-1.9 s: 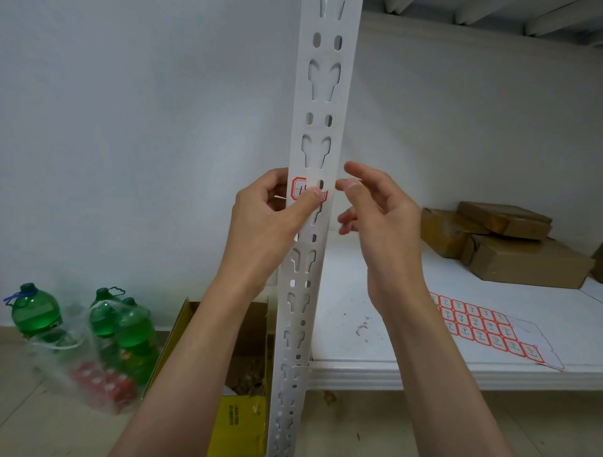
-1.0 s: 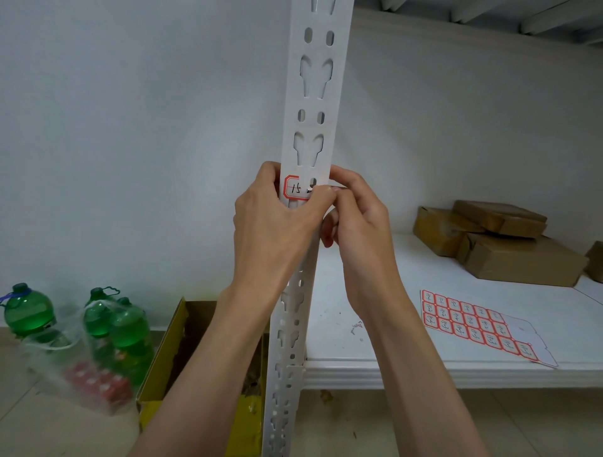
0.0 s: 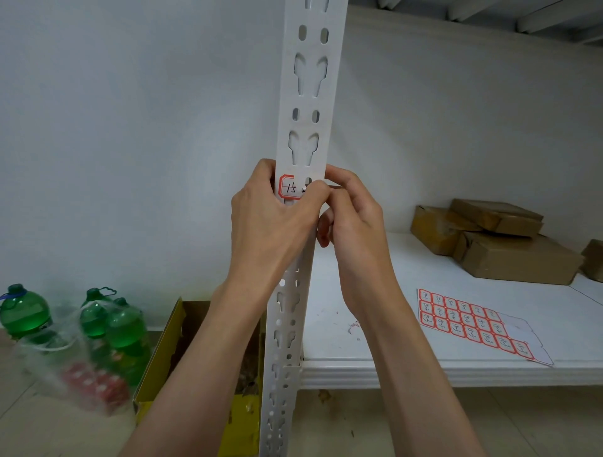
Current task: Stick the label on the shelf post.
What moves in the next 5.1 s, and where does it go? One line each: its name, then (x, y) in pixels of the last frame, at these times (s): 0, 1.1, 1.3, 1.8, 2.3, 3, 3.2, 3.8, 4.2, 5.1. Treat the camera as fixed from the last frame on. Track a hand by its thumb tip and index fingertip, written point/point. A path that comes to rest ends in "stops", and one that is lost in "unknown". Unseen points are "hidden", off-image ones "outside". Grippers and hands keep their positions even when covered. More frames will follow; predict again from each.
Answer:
left hand: (317, 178)/(299, 173) (281, 179)/(301, 179) (284, 181)/(303, 180) (278, 180)/(300, 181) (280, 179)/(302, 183) (278, 178)/(298, 185) (278, 177)/(299, 185) (277, 177)/(301, 179) (276, 174)/(297, 181) (279, 174)/(302, 178)
right hand: (331, 191)/(311, 169) (292, 173)/(303, 170) (291, 174)/(305, 168) (289, 173)/(301, 171) (292, 175)/(302, 175) (295, 175)/(295, 172) (294, 173)/(296, 169) (312, 185)/(321, 156) (312, 191)/(316, 177) (315, 180)/(310, 181)

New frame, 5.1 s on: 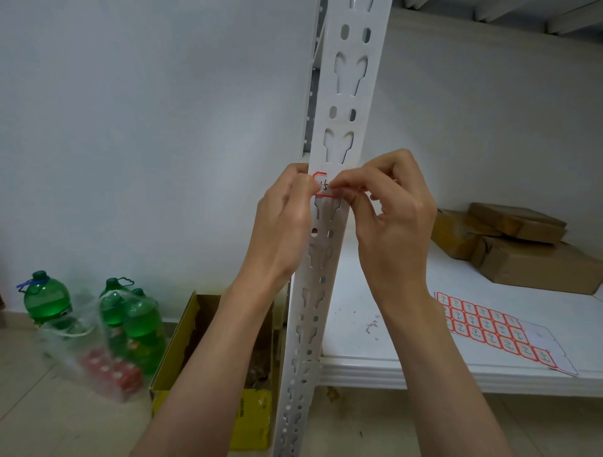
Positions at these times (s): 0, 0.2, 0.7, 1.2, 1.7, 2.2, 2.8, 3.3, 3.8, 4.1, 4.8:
left hand: (313, 172)/(333, 177) (314, 174)/(332, 180) (312, 174)/(333, 183) (313, 173)/(330, 179) (315, 175)/(331, 182) (318, 175)/(338, 180) (318, 179)/(336, 182) (318, 176)/(337, 178) (312, 176)/(333, 175) (311, 174)/(333, 189) (308, 173)/(331, 187)
right hand: (346, 179)/(341, 180) (348, 181)/(341, 180) (348, 189)/(342, 181) (350, 187)/(347, 181) (371, 181)/(360, 179) (388, 199)/(392, 199) (376, 273)/(375, 274) (375, 298)/(381, 303) (345, 177)/(324, 164) (325, 173)/(320, 175) (319, 174)/(315, 176)

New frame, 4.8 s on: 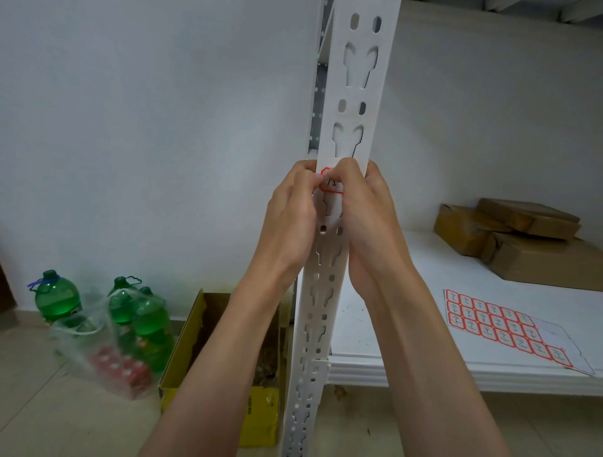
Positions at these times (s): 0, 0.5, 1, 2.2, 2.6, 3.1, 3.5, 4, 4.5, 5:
left hand: (316, 168)/(340, 183) (325, 166)/(344, 175) (337, 163)/(329, 187) (344, 178)/(314, 147) (347, 177)/(316, 146) (344, 179)/(312, 149) (341, 181)/(335, 167) (341, 177)/(332, 170) (340, 170)/(325, 162) (331, 168)/(323, 166)
right hand: (327, 170)/(323, 172) (332, 172)/(321, 169) (349, 174)/(316, 181) (359, 147)/(332, 149) (364, 148)/(333, 149) (367, 145)/(326, 150) (366, 146)/(327, 158) (367, 145)/(324, 155) (365, 148)/(326, 158) (367, 153)/(374, 144)

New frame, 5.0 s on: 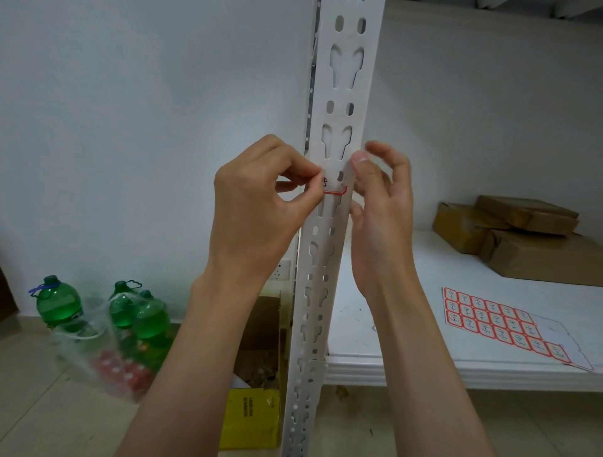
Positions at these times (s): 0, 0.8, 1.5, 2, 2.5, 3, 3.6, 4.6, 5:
left hand: (321, 170)/(313, 168) (319, 150)/(294, 149) (323, 152)/(298, 168) (330, 154)/(306, 176) (323, 153)/(306, 175) (324, 156)/(307, 177) (323, 156)/(304, 179) (287, 172)/(315, 157) (289, 171)/(315, 157)
right hand: (357, 154)/(365, 145) (322, 160)/(322, 148) (402, 190)/(388, 185) (392, 256)/(378, 261) (377, 276)/(375, 285) (386, 295)/(378, 290) (393, 307)/(384, 305) (309, 168)/(328, 150) (312, 166)/(325, 155)

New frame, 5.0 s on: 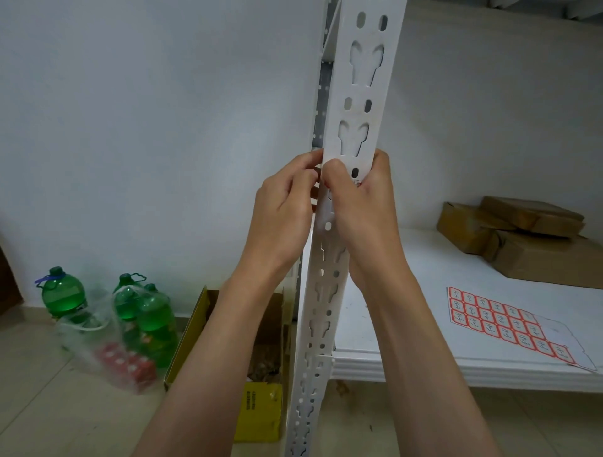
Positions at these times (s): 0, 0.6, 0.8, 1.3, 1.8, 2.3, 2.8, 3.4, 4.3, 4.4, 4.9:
left hand: (303, 166)/(329, 153) (303, 166)/(327, 151) (304, 167)/(326, 150) (307, 168)/(333, 155) (306, 167)/(334, 158) (303, 169)/(331, 161) (305, 173)/(328, 163) (329, 179)/(320, 164) (328, 173)/(323, 171) stops
right hand: (326, 162)/(339, 151) (325, 159)/(339, 152) (328, 160)/(338, 151) (328, 164)/(337, 154) (326, 159)/(338, 150) (321, 160)/(336, 151) (327, 162)/(335, 152) (350, 175)/(338, 170) (339, 182)/(334, 166) (338, 182)/(333, 164) (334, 179)/(333, 160)

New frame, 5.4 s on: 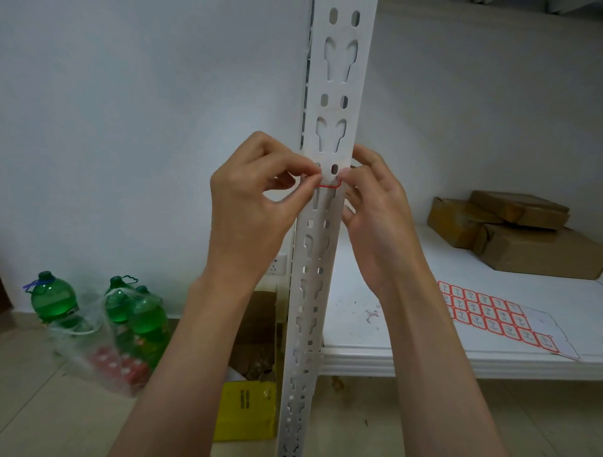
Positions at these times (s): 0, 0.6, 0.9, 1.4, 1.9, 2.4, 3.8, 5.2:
left hand: (318, 169)/(313, 162) (318, 166)/(315, 167) (309, 168)/(310, 171) (292, 148)/(288, 146) (408, 196)/(395, 195) (399, 283)/(402, 282) (362, 275)/(376, 258) (316, 151)/(299, 146)
right hand: (340, 172)/(334, 147) (329, 176)/(333, 145) (326, 175)/(335, 143) (353, 161)/(356, 135) (407, 196)/(393, 187) (415, 250)/(400, 249) (385, 284)/(389, 289) (344, 164)/(358, 153)

